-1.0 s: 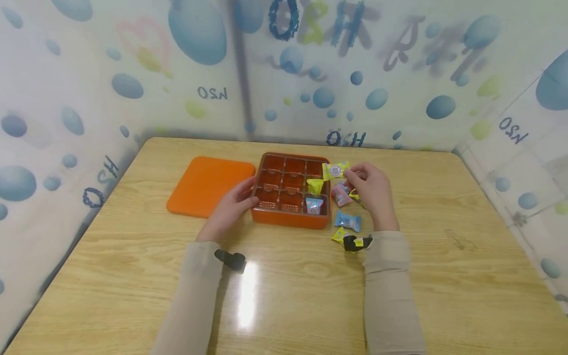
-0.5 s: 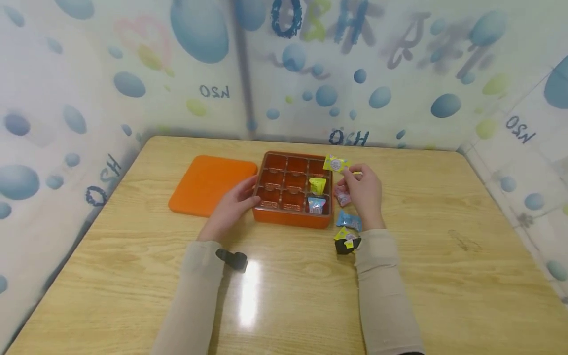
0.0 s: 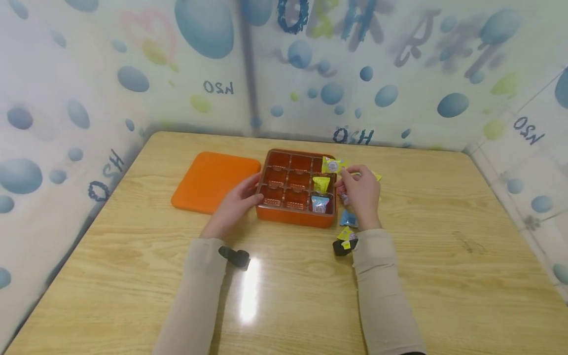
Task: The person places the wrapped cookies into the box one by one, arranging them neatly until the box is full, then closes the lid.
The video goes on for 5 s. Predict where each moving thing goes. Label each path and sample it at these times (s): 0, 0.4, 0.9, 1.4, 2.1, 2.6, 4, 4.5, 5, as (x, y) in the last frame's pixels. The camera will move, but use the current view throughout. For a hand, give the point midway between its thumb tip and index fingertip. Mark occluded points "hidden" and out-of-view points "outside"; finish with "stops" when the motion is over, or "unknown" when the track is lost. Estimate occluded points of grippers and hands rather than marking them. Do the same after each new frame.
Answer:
yellow wrapped cookie: (333, 166) (332, 168) (323, 167) (324, 167) (322, 167) (324, 166) (322, 173) stops
right hand: (339, 170) (337, 170) (330, 171) (331, 171) (330, 171) (330, 173) (346, 178) (341, 218) (344, 230)

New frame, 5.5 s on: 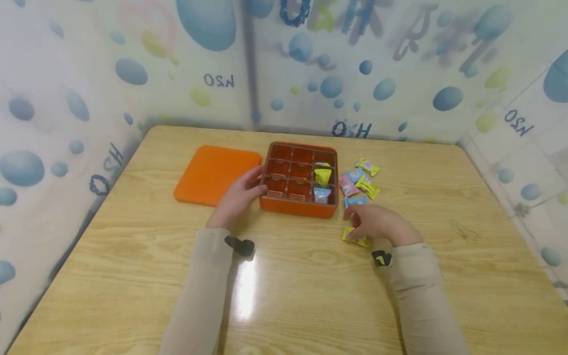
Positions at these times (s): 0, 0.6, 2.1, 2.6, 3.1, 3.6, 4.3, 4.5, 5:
yellow wrapped cookie: (356, 237) (356, 242) (357, 232) (355, 230) (346, 226) (331, 218) (321, 197) (316, 191) (308, 188)
right hand: (341, 228) (343, 233) (342, 224) (339, 221) (336, 216) (331, 209) (327, 191) (324, 189) (317, 191)

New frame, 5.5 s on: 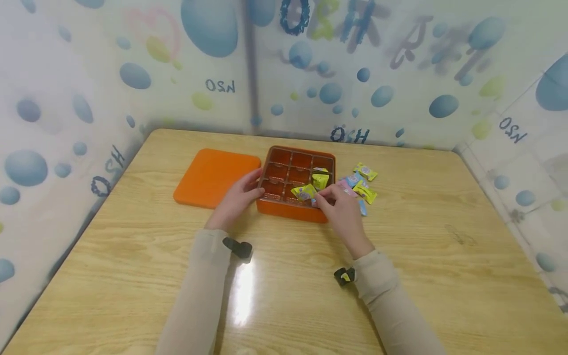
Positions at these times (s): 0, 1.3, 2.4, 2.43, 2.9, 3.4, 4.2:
right hand: (311, 197) (306, 193) (301, 195) (301, 195) (300, 195) (302, 195) (330, 179)

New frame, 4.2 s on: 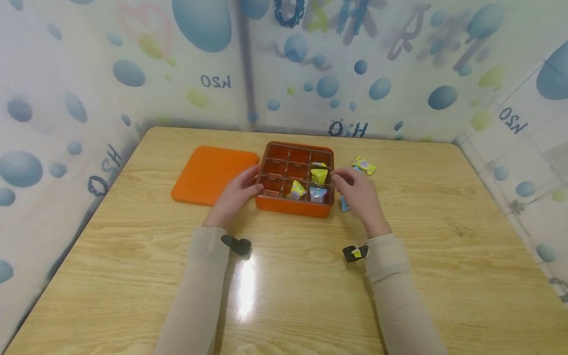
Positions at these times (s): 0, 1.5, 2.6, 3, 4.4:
blue wrapped cookie: (346, 204) (351, 208) (353, 211) (352, 210) (339, 179)
right hand: (328, 174) (340, 205) (345, 199) (345, 198) (347, 172)

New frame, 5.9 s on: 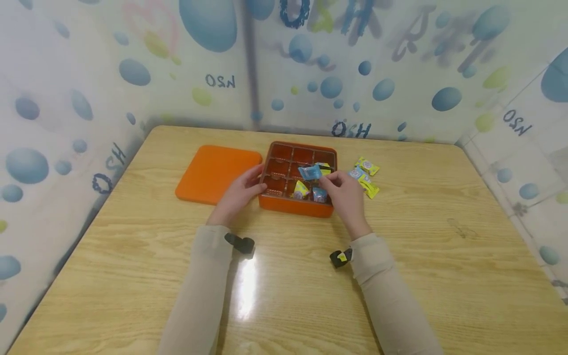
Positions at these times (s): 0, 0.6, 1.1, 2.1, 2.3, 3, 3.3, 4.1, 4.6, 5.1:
blue wrapped cookie: (311, 173) (305, 173) (303, 173) (302, 176) (300, 177) (302, 177) stops
right hand: (316, 179) (312, 178) (310, 176) (305, 177) (303, 179) (304, 178) (306, 174) (338, 163) (345, 171) (342, 178)

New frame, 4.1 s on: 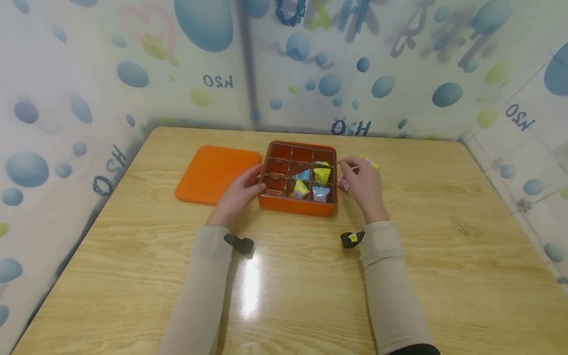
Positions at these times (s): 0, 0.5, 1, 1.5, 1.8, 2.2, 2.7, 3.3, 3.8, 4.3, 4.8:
pink wrapped cookie: (345, 183) (345, 183) (346, 182) (345, 186) (345, 187) (345, 187) (346, 186) (351, 175) (345, 160) (323, 154) (319, 154)
right hand: (336, 161) (344, 170) (341, 176) (339, 182) (339, 184) (342, 184) (346, 180) (356, 169) (352, 161) (330, 159) (322, 161)

